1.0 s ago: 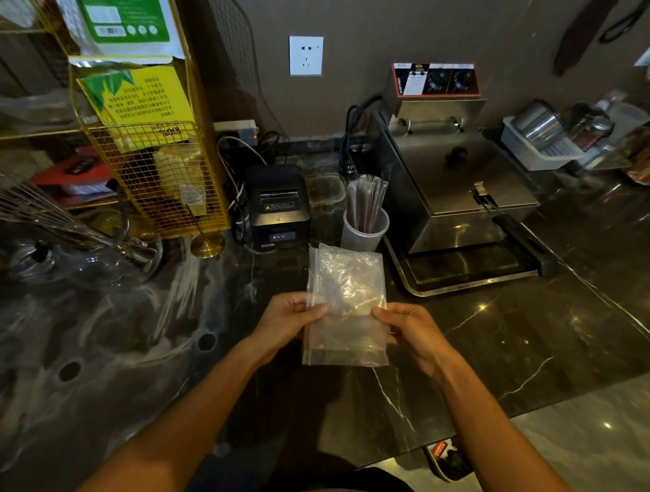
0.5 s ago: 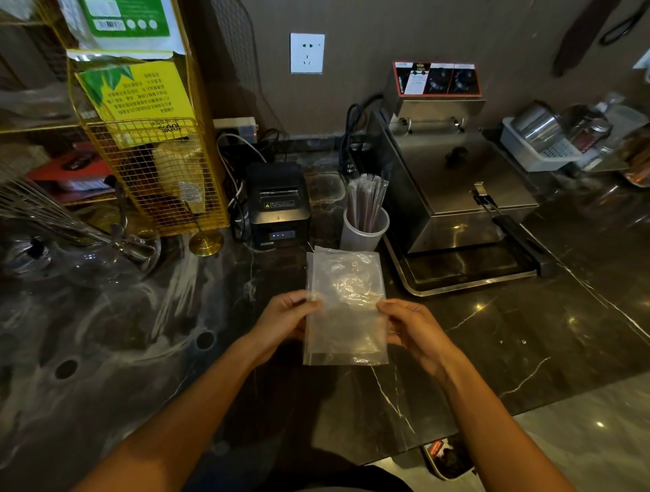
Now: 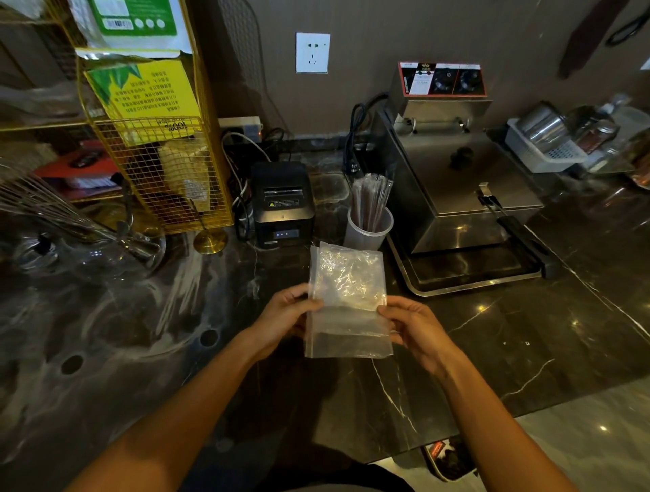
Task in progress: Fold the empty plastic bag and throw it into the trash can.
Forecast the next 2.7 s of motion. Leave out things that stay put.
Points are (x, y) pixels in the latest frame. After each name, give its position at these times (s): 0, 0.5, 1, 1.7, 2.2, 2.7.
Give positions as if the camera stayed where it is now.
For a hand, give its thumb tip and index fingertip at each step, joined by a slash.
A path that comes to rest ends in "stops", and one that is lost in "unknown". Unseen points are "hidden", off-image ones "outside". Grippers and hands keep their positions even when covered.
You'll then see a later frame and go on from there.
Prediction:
clear plastic bag: (348, 302) (351, 326) (356, 320) (461, 410) outside (512, 472)
left hand: (319, 301)/(328, 291) (315, 306)/(329, 301) (323, 297)/(339, 293) (446, 412)/(444, 384) outside/(545, 483) (496, 470)/(491, 470)
right hand: (381, 310)/(372, 304) (384, 311)/(375, 305) (381, 328)/(367, 325) (496, 448)/(486, 439) outside outside/(538, 491)

